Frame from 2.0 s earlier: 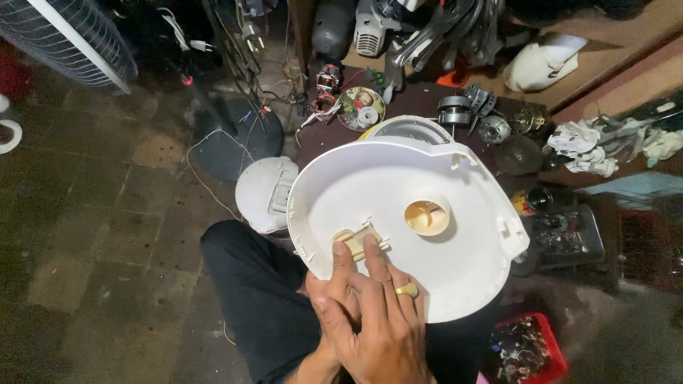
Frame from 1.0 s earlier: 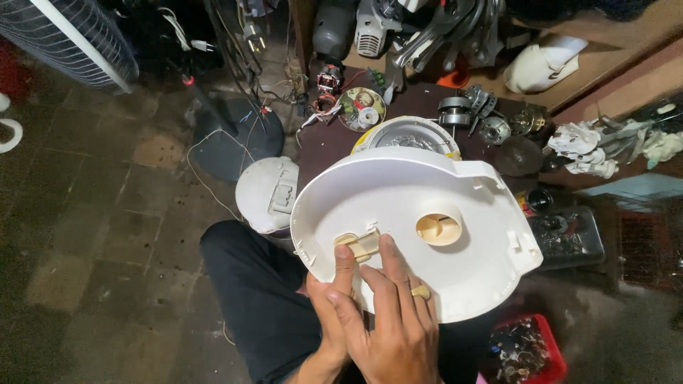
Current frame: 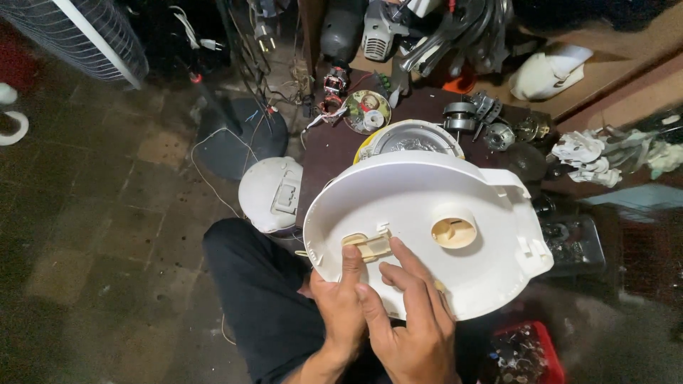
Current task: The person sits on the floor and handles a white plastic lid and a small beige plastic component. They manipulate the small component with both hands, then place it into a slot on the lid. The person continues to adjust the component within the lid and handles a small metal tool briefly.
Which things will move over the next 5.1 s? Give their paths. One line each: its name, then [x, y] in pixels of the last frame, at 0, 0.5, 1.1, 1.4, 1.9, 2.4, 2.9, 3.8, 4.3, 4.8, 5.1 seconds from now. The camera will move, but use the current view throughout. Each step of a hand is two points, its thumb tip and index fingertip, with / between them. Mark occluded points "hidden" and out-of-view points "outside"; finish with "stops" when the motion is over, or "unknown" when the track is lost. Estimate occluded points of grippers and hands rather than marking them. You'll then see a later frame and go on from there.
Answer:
white plastic lid: [423, 237] [422, 237] [417, 229] [408, 223] [410, 227] [363, 244] [374, 237] [257, 198] [391, 155] [423, 152] [423, 152]
small beige plastic latch: [368, 246] [368, 244] [369, 239] [367, 235] [368, 237] [327, 256] [330, 262] [371, 301] [394, 300] [423, 284] [421, 265]
left hand: [350, 246]/[353, 232] [350, 244]/[351, 230] [350, 240]/[355, 228] [350, 235]/[354, 225] [351, 239]/[356, 227] [316, 260]/[305, 251] [318, 265]/[306, 252] [228, 231]/[242, 236] [335, 164]/[352, 177] [385, 156]/[370, 173] [383, 152]/[372, 179]
right hand: [361, 285]/[384, 272] [360, 285]/[383, 272] [397, 264]/[402, 250] [378, 272]/[379, 264] [372, 275]/[377, 264] [345, 259]/[351, 256] [353, 269]/[359, 266] [387, 298]/[391, 290] [413, 299]/[417, 290] [441, 286]/[448, 278] [440, 268]/[446, 259]

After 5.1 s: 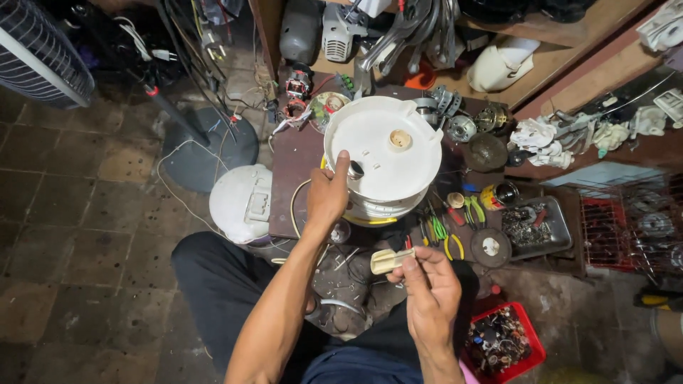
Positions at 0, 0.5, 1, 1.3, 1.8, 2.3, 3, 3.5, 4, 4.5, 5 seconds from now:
small beige plastic latch: [391, 260] [372, 259] [356, 261] [358, 265] [354, 264] [361, 273] [369, 279] [359, 279] [357, 273] [355, 275] [368, 267]
left hand: [343, 152]/[337, 180] [364, 262]/[378, 245] [377, 277]/[356, 243] [378, 278]/[356, 249] [367, 274]/[335, 243] [381, 285]/[344, 241] [385, 289]/[345, 251] [369, 280]/[331, 249] [359, 290]/[331, 253] [350, 303]/[325, 249] [362, 275]/[362, 251]
right hand: [409, 262]/[414, 252] [381, 259]/[381, 252] [380, 263]/[380, 254] [388, 259]/[385, 252] [389, 269]/[388, 260] [389, 270]/[388, 263] [389, 286]/[392, 278] [380, 289]/[385, 284] [385, 288]/[388, 284] [381, 293]/[382, 294] [381, 275]/[384, 268]

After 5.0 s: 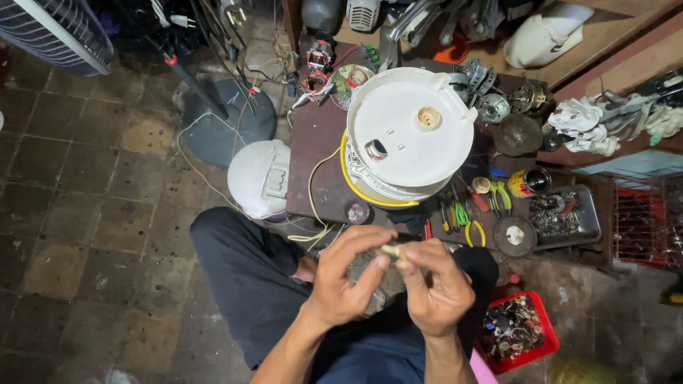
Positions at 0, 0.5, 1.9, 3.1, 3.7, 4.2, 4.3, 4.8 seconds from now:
small beige plastic latch: [391, 252] [366, 227] [333, 220] [325, 245] [327, 237] [332, 242] [330, 240] [317, 255]
left hand: [384, 260]/[386, 235] [374, 241]/[364, 211] [322, 211]/[344, 203] [319, 230]/[328, 228] [327, 230]/[325, 223] [331, 230]/[333, 221] [330, 233]/[331, 223] [316, 242]/[319, 234]
right hand: [403, 261]/[407, 253] [403, 246]/[394, 242] [386, 262]/[384, 261] [397, 246]/[399, 257] [402, 244]/[400, 243] [443, 213]/[443, 213] [464, 194]/[464, 193] [467, 156]/[471, 152]

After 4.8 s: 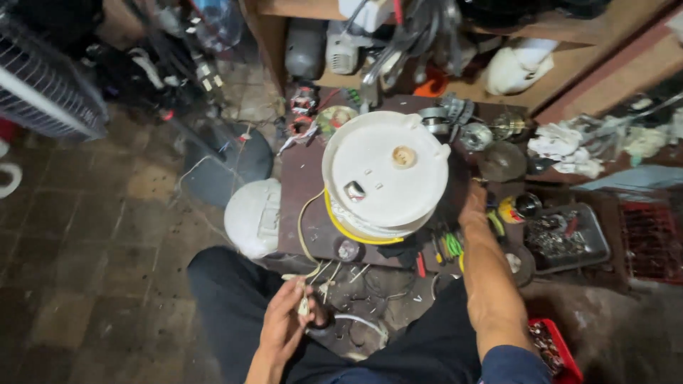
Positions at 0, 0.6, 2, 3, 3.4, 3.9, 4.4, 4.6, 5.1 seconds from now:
small beige plastic latch: [304, 301] [341, 274] [320, 310] [308, 290] [312, 286] [310, 288] [310, 295] [312, 297] [309, 290]
thin metal tool: hidden [452, 249] [349, 328] [422, 286] hidden hidden hidden hidden hidden
left hand: [302, 287]/[306, 278] [340, 269]/[341, 251] [341, 321]/[321, 306] [304, 280]/[305, 268] [309, 280]/[306, 269] [309, 281]/[306, 272] [310, 282]/[309, 278] [310, 284]/[308, 280] [306, 267]/[310, 275]
right hand: [456, 185]/[461, 181] [457, 259]/[456, 255] [359, 345]/[355, 329] [426, 296]/[422, 287] [426, 253]/[426, 253] [429, 244]/[429, 244] [454, 235]/[455, 229] [447, 210]/[453, 204] [456, 201]/[459, 203]

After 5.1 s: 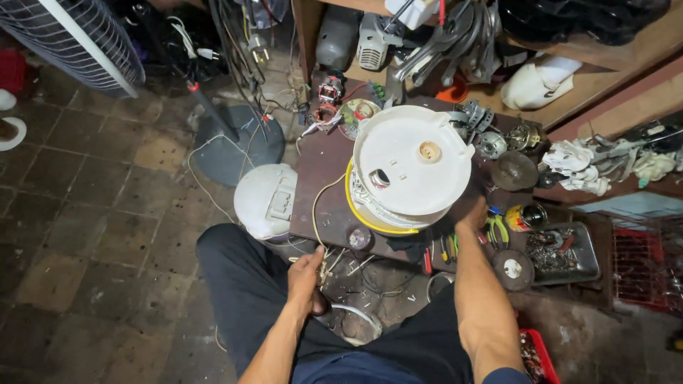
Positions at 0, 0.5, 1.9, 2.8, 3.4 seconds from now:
yellow lighter: hidden [444, 248] [375, 269] stops
left hand: [321, 249]/[323, 258] [360, 263]/[336, 228] [366, 282]/[364, 252] stops
right hand: [469, 204]/[472, 206] [452, 245]/[453, 252] [373, 272]/[373, 266] [379, 270]/[375, 267] [379, 270]/[375, 267]

